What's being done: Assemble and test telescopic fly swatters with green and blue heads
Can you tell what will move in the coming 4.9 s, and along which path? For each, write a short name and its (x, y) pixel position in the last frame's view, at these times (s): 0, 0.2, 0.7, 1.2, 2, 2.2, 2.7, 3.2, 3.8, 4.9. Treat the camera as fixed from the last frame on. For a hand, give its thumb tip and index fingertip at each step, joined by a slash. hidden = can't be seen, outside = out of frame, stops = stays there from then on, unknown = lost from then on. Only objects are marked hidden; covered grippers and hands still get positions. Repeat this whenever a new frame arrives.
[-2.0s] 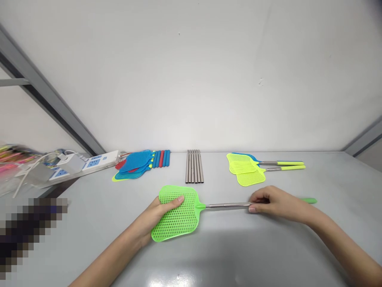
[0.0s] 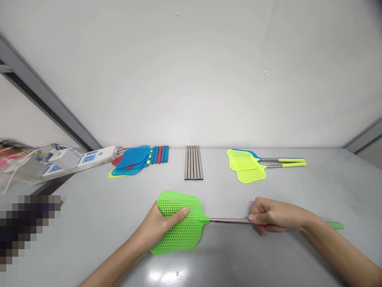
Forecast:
green telescopic fly swatter: (236, 221) (237, 222) (234, 217) (226, 206) (228, 205) (227, 205) (228, 205) (228, 205) (227, 204) (225, 208)
left hand: (192, 208)/(189, 209) (195, 210)/(192, 211) (189, 201)/(192, 205) (178, 190)/(184, 194) (178, 188)/(179, 192) (176, 186)/(179, 190) (173, 185)/(177, 190) (169, 183)/(176, 188) (169, 182)/(172, 187) (177, 188)/(170, 188)
right hand: (247, 220)/(267, 236) (247, 219)/(267, 236) (246, 214)/(261, 234) (257, 210)/(265, 217) (253, 203)/(268, 217) (253, 203)/(267, 216) (254, 203)/(267, 217) (253, 202)/(265, 217) (253, 202)/(263, 217) (252, 208)/(262, 220)

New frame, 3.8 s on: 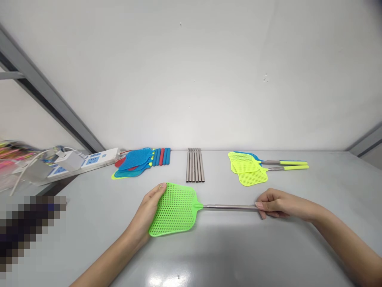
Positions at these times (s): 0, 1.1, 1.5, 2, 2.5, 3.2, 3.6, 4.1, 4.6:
left hand: (171, 184)/(174, 189) (179, 191)/(172, 190) (180, 192)/(177, 191) (175, 189)/(176, 191) (172, 184)/(172, 184) (181, 198)/(180, 181) (186, 231)/(188, 188) (188, 235)/(192, 193) (194, 223)/(193, 189)

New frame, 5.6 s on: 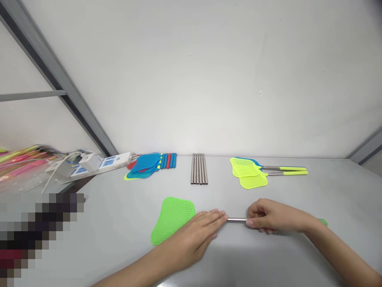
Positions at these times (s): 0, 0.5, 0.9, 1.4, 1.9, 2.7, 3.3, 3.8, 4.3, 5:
green telescopic fly swatter: (233, 220) (230, 223) (230, 228) (228, 232) (233, 229) (235, 224) (237, 237) (237, 241) (243, 229) (245, 215)
left hand: (213, 237)/(230, 218) (215, 223)/(213, 230) (211, 229)/(207, 237) (209, 232)/(209, 240) (218, 228)/(210, 236) (208, 227)/(201, 238) (212, 238)/(207, 248) (216, 242)/(209, 252) (213, 227)/(211, 221) (191, 189)/(185, 182)
right hand: (247, 224)/(257, 231) (237, 223)/(248, 231) (234, 228)/(247, 241) (232, 234)/(243, 243) (234, 227)/(246, 244) (247, 224)/(251, 234) (244, 236)/(254, 252) (242, 241)/(251, 256) (248, 234)/(250, 239) (246, 217)/(250, 227)

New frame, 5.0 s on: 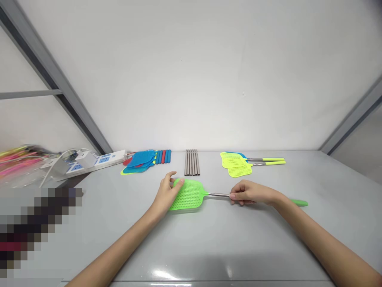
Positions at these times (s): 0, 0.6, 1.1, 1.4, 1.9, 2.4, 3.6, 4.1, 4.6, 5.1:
green telescopic fly swatter: (230, 196) (231, 199) (235, 202) (237, 205) stops
left hand: (184, 178)/(178, 173) (193, 190)/(196, 189) (199, 197)/(200, 193) (202, 199)/(202, 194) (202, 198)/(203, 194) (198, 195)/(201, 192) (194, 188)/(192, 188) (197, 190)/(197, 190) (194, 192)/(203, 185) (190, 206)/(209, 193)
right hand: (230, 197)/(235, 207) (230, 199)/(235, 209) (232, 203)/(241, 213) (233, 206)/(242, 213) (233, 204)/(240, 215) (231, 202)/(235, 213) (229, 206)/(228, 216) stops

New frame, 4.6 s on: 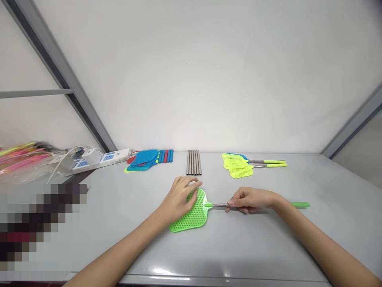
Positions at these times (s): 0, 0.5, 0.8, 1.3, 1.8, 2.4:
left hand: (195, 191)/(205, 185) (191, 205)/(210, 192) (192, 214)/(214, 191) (200, 219)/(220, 199) (201, 220)/(220, 201) (199, 212)/(211, 194)

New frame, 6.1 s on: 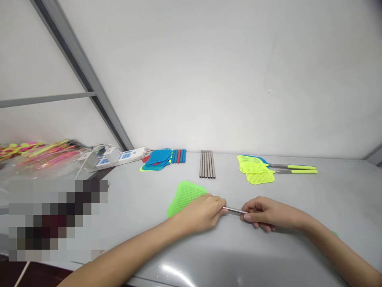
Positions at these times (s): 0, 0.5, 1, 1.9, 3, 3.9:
green telescopic fly swatter: (241, 212) (232, 207) (231, 214) (233, 206) (230, 201) (228, 207)
left hand: (226, 211)/(220, 215) (216, 207)/(209, 212) (211, 214)/(212, 218) (218, 204)/(211, 210) (215, 200)/(208, 206) (215, 206)/(210, 211)
right hand: (245, 217)/(251, 225) (253, 207)/(264, 220) (253, 215)/(267, 228) (251, 209)/(254, 225) (255, 204)/(263, 212) (263, 217)/(272, 215)

